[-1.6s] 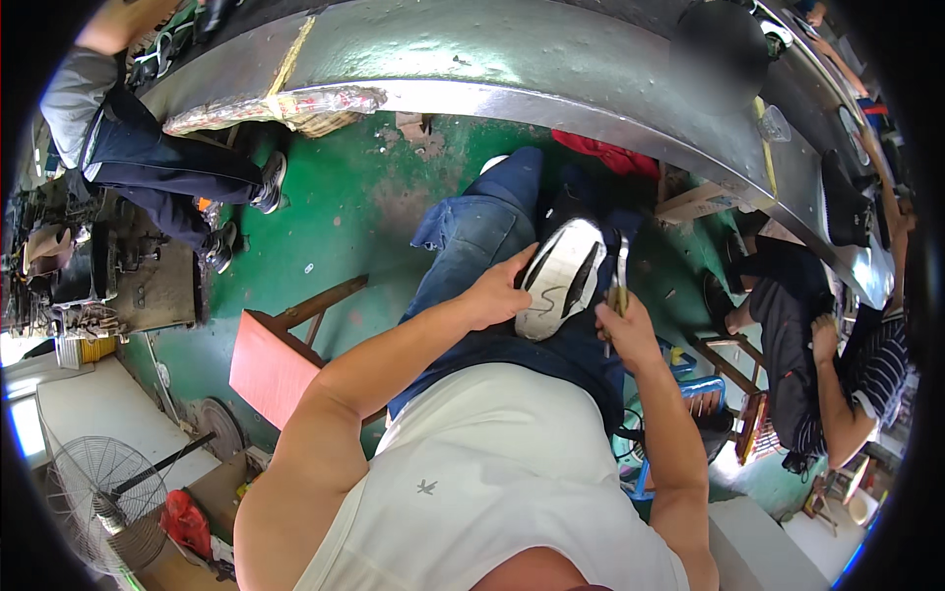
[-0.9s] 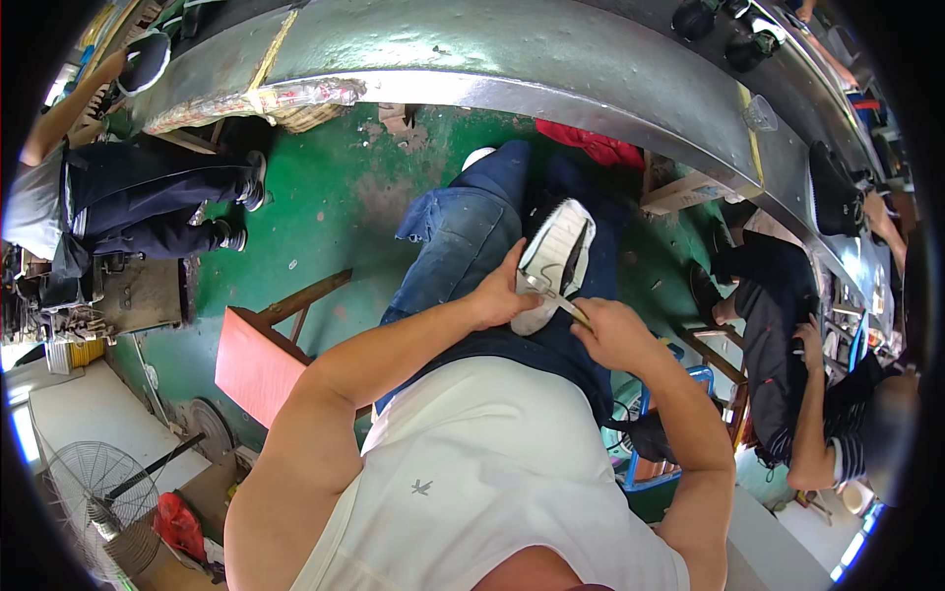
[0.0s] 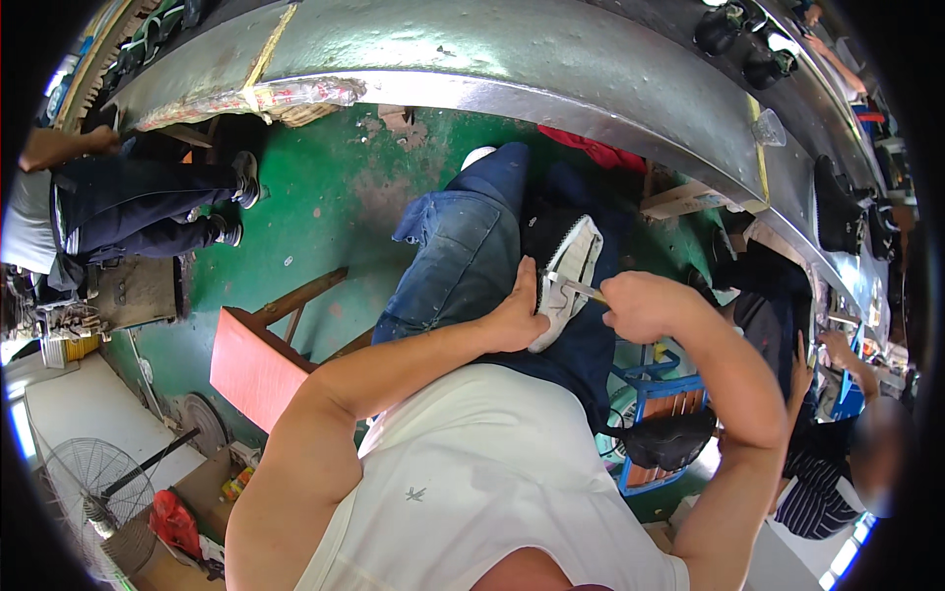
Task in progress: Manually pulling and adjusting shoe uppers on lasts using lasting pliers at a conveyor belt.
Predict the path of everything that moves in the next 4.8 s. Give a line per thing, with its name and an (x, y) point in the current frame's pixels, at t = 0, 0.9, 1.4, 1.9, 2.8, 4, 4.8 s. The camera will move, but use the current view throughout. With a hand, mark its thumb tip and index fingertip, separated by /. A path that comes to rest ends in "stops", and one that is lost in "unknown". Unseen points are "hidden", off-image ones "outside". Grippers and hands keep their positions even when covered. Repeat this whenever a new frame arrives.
metal lasting pliers: (582, 290) (585, 281) (599, 237) (567, 288) (600, 296) (603, 306) (592, 301)
black ankle boot on last: (563, 278) (560, 274) (554, 273) (550, 279) (561, 257) (569, 295) (565, 275)
left hand: (544, 312)/(526, 256) (537, 258)/(534, 238) (549, 279)/(557, 243) (535, 293)/(513, 250) (525, 294)/(532, 234) (551, 284)/(550, 266) (565, 303)/(549, 240)
right hand: (611, 322)/(616, 306) (593, 308)/(599, 291) (599, 274)/(603, 286) (579, 305)/(588, 314) (596, 315)/(584, 324) (624, 346)/(620, 328) (612, 310)/(607, 295)

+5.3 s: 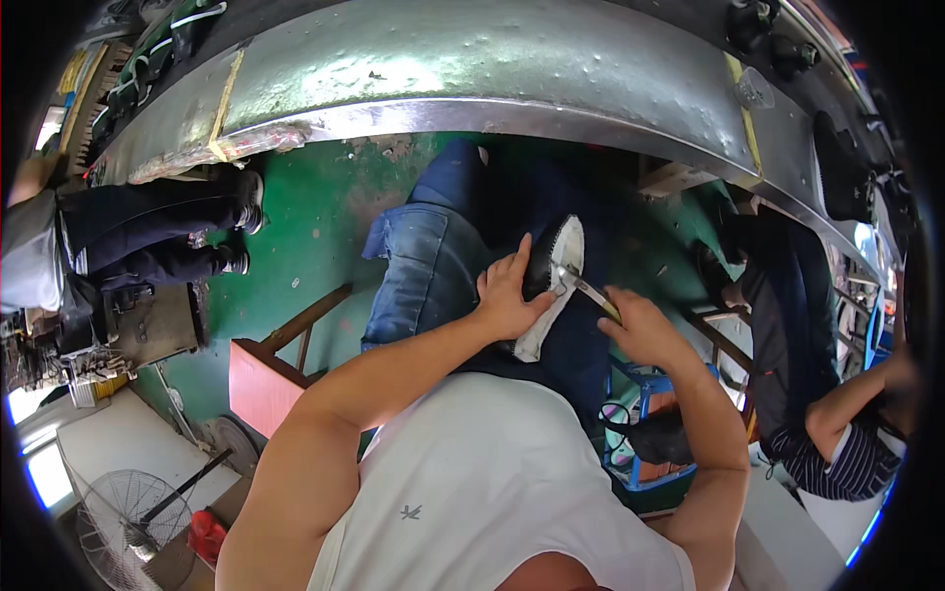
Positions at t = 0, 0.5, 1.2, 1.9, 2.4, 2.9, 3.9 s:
metal lasting pliers: (591, 293) (583, 288) (588, 239) (572, 295) (597, 316) (597, 332) (577, 340)
black ankle boot on last: (549, 284) (546, 278) (551, 281) (549, 281) (551, 273) (577, 224) (620, 150)
left hand: (550, 303)/(523, 237) (543, 290)/(555, 243) (549, 290)/(536, 234) (530, 330)/(514, 264) (558, 291)/(525, 244) (502, 161)/(573, 176) (550, 106)/(602, 127)
right hand: (608, 313)/(609, 291) (588, 316)/(578, 324) (597, 271)/(596, 297) (584, 331)/(585, 339) (599, 347)/(584, 359) (590, 356)/(588, 362) (595, 212)/(628, 150)

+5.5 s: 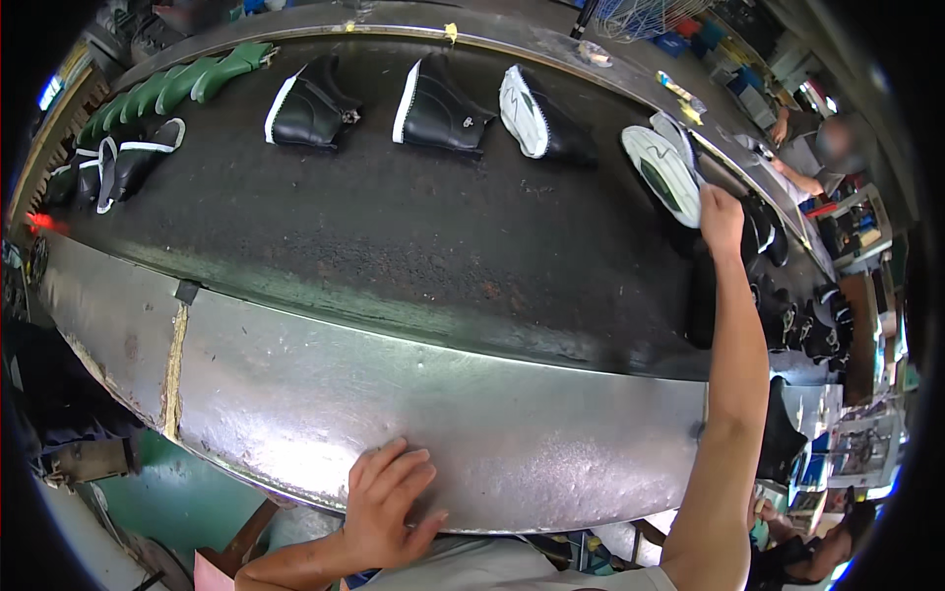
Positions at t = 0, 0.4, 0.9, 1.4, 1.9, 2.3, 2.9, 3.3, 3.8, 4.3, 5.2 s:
metal lasting pliers: (509, 542) (509, 542) (509, 542) (509, 542) (509, 542) (495, 530) (511, 533) (533, 516) (528, 451) (487, 448) (495, 513)
black ankle boot on last: (664, 177) (430, 396) (371, 396) (374, 388) (393, 354) (393, 354) (390, 351) (387, 387) (473, 558) (450, 573) (437, 569)
black ankle boot on last: (676, 139) (676, 139) (679, 151) (654, 218) (626, 461) stops
left hand: (441, 517)/(429, 469) (402, 526)/(357, 477) (378, 535)/(314, 492) (378, 492)/(323, 454) (361, 550)/(330, 528) (345, 587)/(328, 583) (396, 499)/(309, 440) (388, 514)/(358, 461) outside/(460, 561) outside/(464, 570) (431, 588)/(432, 561)
right hand: (699, 184)/(699, 186) (651, 194)/(648, 184) (688, 170)/(708, 189) (657, 250)/(674, 268) (598, 547)/(622, 532) outside outside outside (502, 578)/(519, 548) outside/(478, 574) outside

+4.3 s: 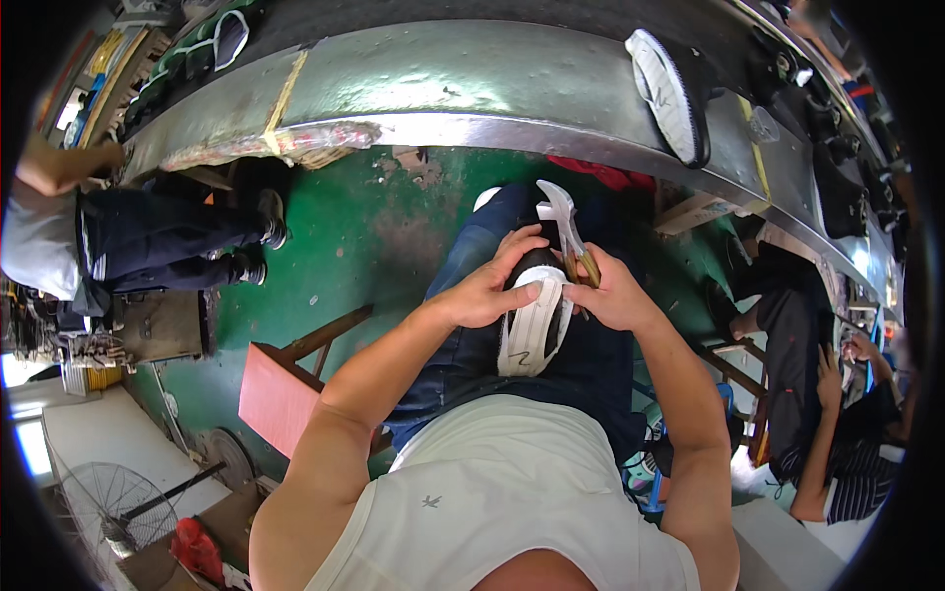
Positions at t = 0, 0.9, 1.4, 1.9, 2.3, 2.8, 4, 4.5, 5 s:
metal lasting pliers: (569, 233) (582, 313) (570, 298) (569, 308) (595, 278) (597, 332) (609, 333) (599, 313) (594, 313)
black ankle boot on last: (533, 310) (518, 313) (524, 314) (526, 313) (531, 308) (545, 311) (572, 305) (567, 313) (570, 293)
left hand: (537, 294)/(547, 243) (510, 272)/(512, 239) (522, 282)/(516, 242) (518, 290)/(526, 249) (525, 274)/(527, 240) (522, 324)/(532, 276) (555, 353)/(536, 291) (541, 328)/(542, 300) (538, 283)/(541, 283)
right hand: (564, 293)/(563, 263) (572, 365)/(564, 356) (562, 350)/(551, 347) (568, 354)/(573, 334) (584, 341)/(581, 334) (598, 390)/(598, 370) (620, 376)/(614, 339) (615, 357)/(616, 344) (608, 366)/(606, 337)

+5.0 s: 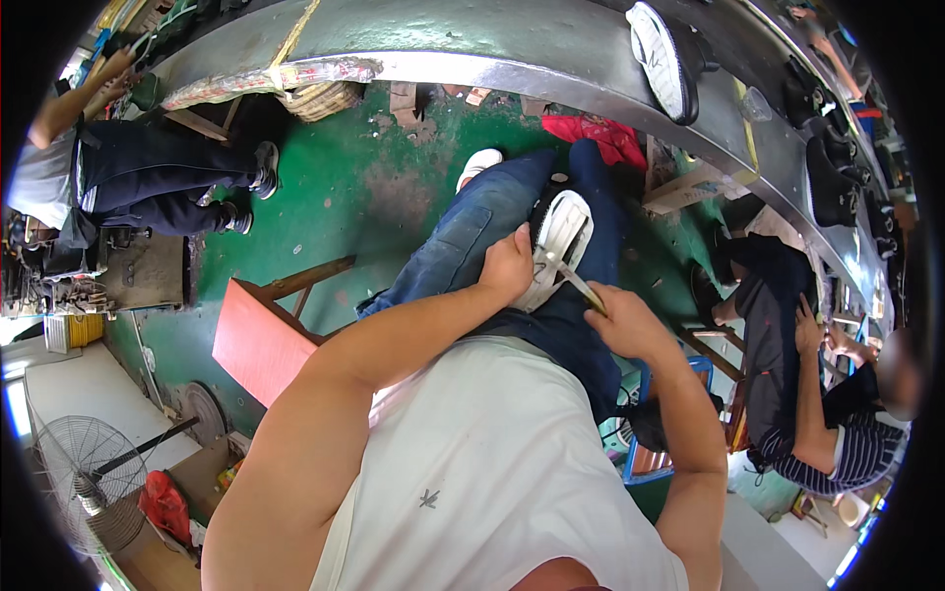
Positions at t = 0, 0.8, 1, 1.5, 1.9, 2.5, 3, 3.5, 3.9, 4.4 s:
metal lasting pliers: (576, 281) (575, 231) (581, 231) (596, 275) (627, 300) (602, 297) (598, 274) (635, 315) (615, 322) (594, 312)
black ankle boot on last: (554, 248) (551, 254) (542, 254) (552, 253) (565, 236) (566, 273) (568, 265) (564, 258) (538, 253) (535, 255)
left hand: (522, 227)/(526, 231) (546, 266)/(557, 230) (528, 260)/(515, 230) (521, 300)/(523, 232) (606, 203)/(591, 172) (543, 246)/(545, 240) (546, 247)/(547, 236) (574, 242)/(558, 227) (547, 215)/(545, 228) (542, 210)/(531, 225)
right hand: (588, 317)/(588, 288) (587, 252)/(592, 264) (590, 253)/(593, 273) (598, 293)/(589, 310) (618, 332)/(615, 323) (617, 335)/(619, 299) (623, 296)/(637, 298) (630, 351)/(619, 351) (610, 357)/(610, 351) (617, 345)/(623, 315)

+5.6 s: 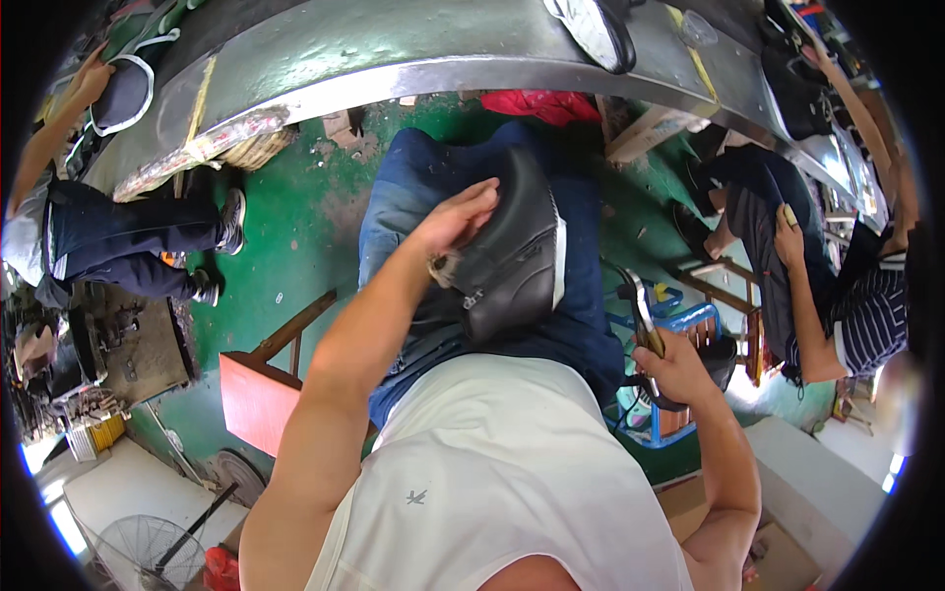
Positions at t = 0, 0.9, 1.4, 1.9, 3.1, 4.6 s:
metal lasting pliers: (644, 322) (575, 263) (583, 293) (587, 276) (578, 283) (558, 202)
black ankle boot on last: (509, 251) (540, 264) (552, 261) (549, 249) (545, 242) (533, 238)
left hand: (489, 186)/(508, 199) (542, 268)/(541, 222) (526, 277)/(528, 269) (528, 275)/(530, 267) (535, 282)/(524, 220) (530, 245)/(544, 209)
right hand: (637, 357)/(636, 350) (582, 295)/(577, 284) (608, 337)/(600, 305) (618, 315)/(612, 301) (603, 284)/(588, 265) (570, 221)/(579, 248)

